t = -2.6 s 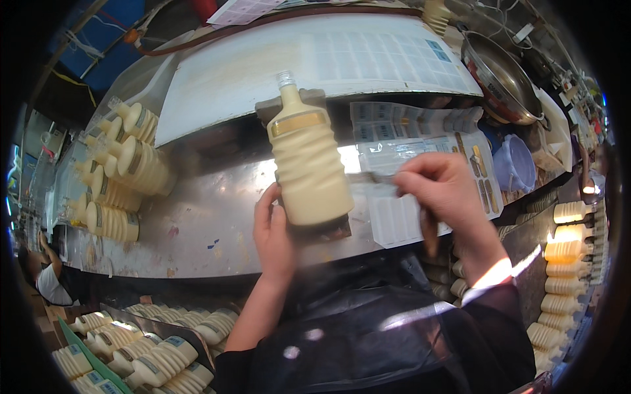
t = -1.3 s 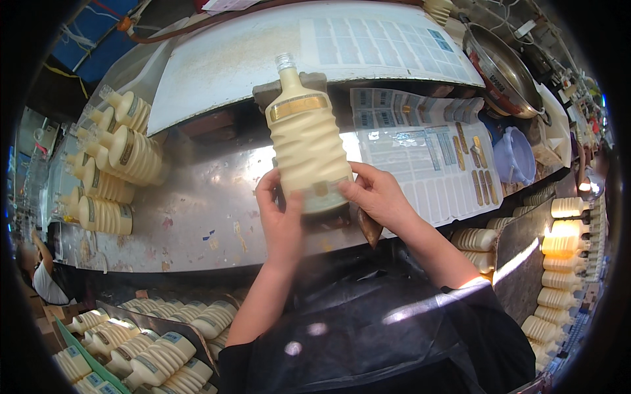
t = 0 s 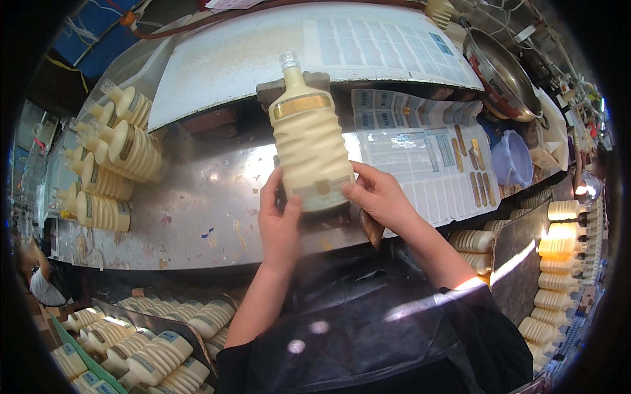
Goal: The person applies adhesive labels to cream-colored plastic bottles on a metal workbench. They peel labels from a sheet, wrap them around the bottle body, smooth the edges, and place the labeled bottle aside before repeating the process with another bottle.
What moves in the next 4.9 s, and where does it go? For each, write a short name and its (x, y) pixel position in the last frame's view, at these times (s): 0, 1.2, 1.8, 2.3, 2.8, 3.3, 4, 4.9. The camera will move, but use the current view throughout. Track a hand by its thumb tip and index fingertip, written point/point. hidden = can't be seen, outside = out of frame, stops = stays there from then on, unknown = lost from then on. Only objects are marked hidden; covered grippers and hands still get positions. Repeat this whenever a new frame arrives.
flat brown scraper: (372, 228) (369, 227) (384, 216) (390, 209) (397, 214) (390, 232) (372, 227) (371, 227)
wide pale green label with gold emblem: (322, 193) (324, 193) (323, 192) (335, 188) (326, 189) (307, 194) (322, 192) (322, 193)
left hand: (298, 196)/(280, 169) (308, 187)/(281, 166) (314, 209)/(282, 173) (327, 208)/(291, 175) (316, 209)/(285, 173) (300, 210)/(283, 176) (298, 192)/(283, 176) (300, 190)/(283, 176)
right hand: (342, 188)/(338, 168) (338, 187)/(342, 171) (363, 167)/(348, 170) (371, 157)/(350, 167) (373, 166)/(354, 168) (364, 192)/(342, 174) (341, 187)/(336, 170) (340, 187)/(336, 170)

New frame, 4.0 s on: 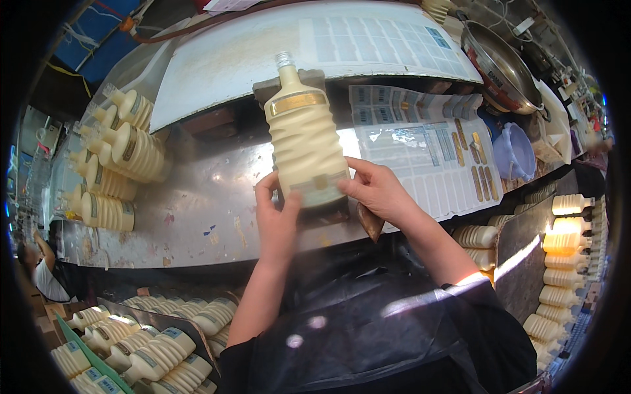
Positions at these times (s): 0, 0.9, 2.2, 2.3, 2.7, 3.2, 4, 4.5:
flat brown scraper: (371, 223) (369, 222) (345, 161) (316, 192) (349, 199) (370, 214) (367, 214) (355, 168)
wide pale green label with gold emblem: (320, 188) (320, 189) (322, 188) (309, 195) (319, 191) (319, 190) (321, 191) (330, 188)
left hand: (296, 189)/(281, 173) (298, 186)/(282, 173) (296, 185)/(282, 170) (289, 183)/(283, 169) (296, 183)/(274, 165) (286, 184)/(277, 163) (293, 190)/(279, 167) (316, 203)/(287, 168)
right hand: (338, 183)/(334, 166) (337, 182)/(334, 166) (356, 170)/(350, 154) (346, 211)/(327, 201) (354, 193)/(358, 178) (348, 175)/(340, 168) (345, 177)/(338, 166) (370, 174)/(366, 160)

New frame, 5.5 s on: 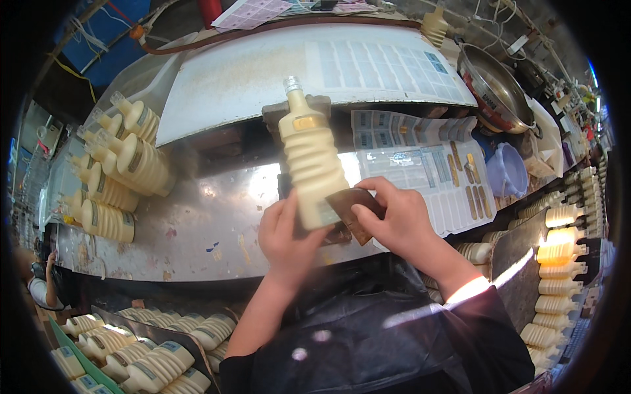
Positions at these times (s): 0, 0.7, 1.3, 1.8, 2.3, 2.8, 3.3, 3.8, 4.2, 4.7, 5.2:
flat brown scraper: (354, 211) (341, 222) (360, 210) (360, 191) (350, 166) (362, 228) (356, 183) (357, 189) (358, 194) (354, 212) (360, 209)
wide pale green label with gold emblem: (328, 211) (311, 214) (324, 210) (319, 210) (323, 206) (322, 208) (332, 204) (340, 205) (328, 211) stops
left hand: (325, 225)/(298, 190) (320, 226)/(286, 184) (293, 201)/(277, 177) (286, 206)/(275, 183) (296, 209)/(281, 184) (325, 231)/(291, 204) (320, 222)/(292, 192) (317, 215)/(303, 192) (327, 226)/(293, 197) (295, 204)/(278, 182) (291, 206)/(278, 181)
right hand: (356, 206)/(359, 186) (349, 214)/(351, 197) (367, 199)/(368, 186) (363, 186)/(364, 167) (355, 167)/(356, 151) (342, 190)/(346, 182) (362, 195)/(356, 184) (337, 250)/(323, 239) (360, 198)/(363, 180) (358, 208)/(362, 190) (366, 199)/(369, 187)

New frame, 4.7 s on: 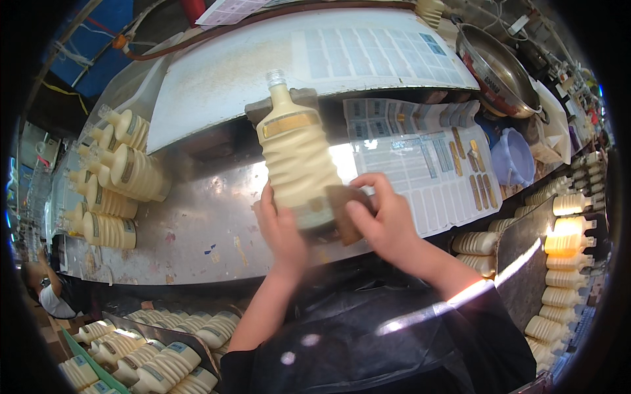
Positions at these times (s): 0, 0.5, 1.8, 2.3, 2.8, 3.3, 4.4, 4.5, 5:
cream ribbed bottle with gold label: (297, 164) (297, 163) (304, 161) (301, 167) (304, 147) (308, 165) (302, 155) (307, 157) (308, 183)
flat brown scraper: (347, 211) (356, 205) (342, 139) (334, 115) (239, 129) (334, 134) (367, 193) (367, 189) (381, 221)
left hand: (285, 205)/(269, 182) (282, 207)/(269, 181) (271, 132)/(268, 126) (265, 136)/(269, 131) (264, 152)/(271, 141) (286, 179)/(273, 136) (326, 222)/(300, 190) (317, 206)/(282, 170) (303, 121)/(301, 117)
right hand: (351, 206)/(356, 186) (361, 196)/(364, 181) (346, 121)/(345, 112) (338, 117)/(337, 101) (261, 174)/(258, 164) (335, 122)/(338, 111) (338, 151)/(341, 182) (334, 154)/(341, 182) (342, 201)/(344, 188)

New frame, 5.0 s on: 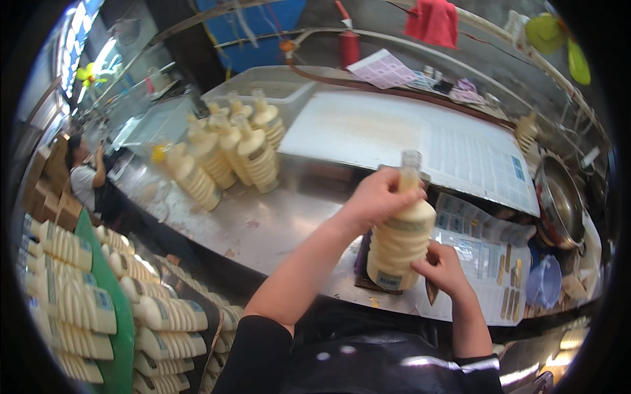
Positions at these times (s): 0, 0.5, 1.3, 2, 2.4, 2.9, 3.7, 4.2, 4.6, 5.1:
cream ribbed bottle with gold label: (401, 236) (281, 214) (227, 182) hidden hidden hidden (217, 183) stops
plain cream ribbed bottle: hidden hidden hidden hidden hidden hidden (440, 237) (396, 224) (394, 222) (390, 223)
flat brown scraper: (432, 290) (447, 287) (441, 299) outside hidden hidden (488, 253) (445, 285) (560, 236) (534, 267)
left hand: (421, 193)/(416, 190) (267, 180)/(257, 180) (210, 155)/(197, 161) (405, 125)/(407, 118) (400, 122)/(402, 117) (369, 142)/(370, 136) (432, 255)/(430, 220) (401, 239)/(377, 215) (391, 250)/(368, 200) (387, 253)/(363, 202)
right hand: (413, 262)/(416, 255) (433, 255)/(425, 246) (436, 270)/(432, 252) unknown

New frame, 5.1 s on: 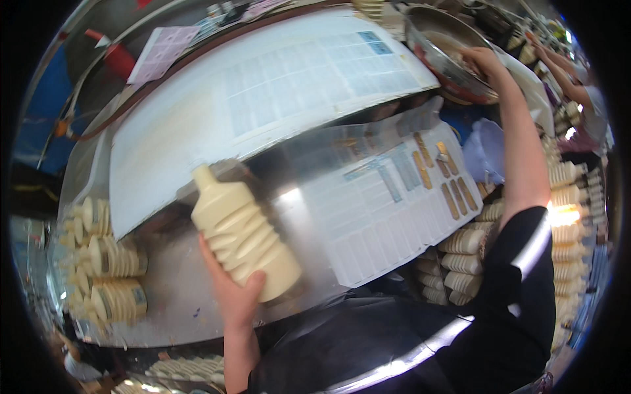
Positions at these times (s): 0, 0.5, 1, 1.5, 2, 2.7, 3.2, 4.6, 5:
flat brown scraper: (463, 146) (436, 211) (412, 266) (402, 277) (387, 291) (296, 254) (292, 240) hidden (291, 218)
narrow gray-blue label strip: (389, 182) (389, 182) (391, 207) (393, 238) (339, 257) (224, 222) (223, 212) (228, 211) (234, 206)
left hand: (259, 273)/(202, 235) (257, 266)/(205, 233) (247, 264)/(206, 238) (282, 287)/(264, 271) (335, 257)/(327, 251) (210, 234)/(215, 233) (217, 225)/(214, 229) (205, 211)/(207, 205) (203, 213)/(207, 205)
right hand: (456, 53)/(457, 60) (409, 178)/(405, 174) (400, 233)/(396, 218) (401, 265)/(398, 250) (355, 249)/(336, 240) (244, 219)/(247, 215) (246, 198)/(242, 170) unknown

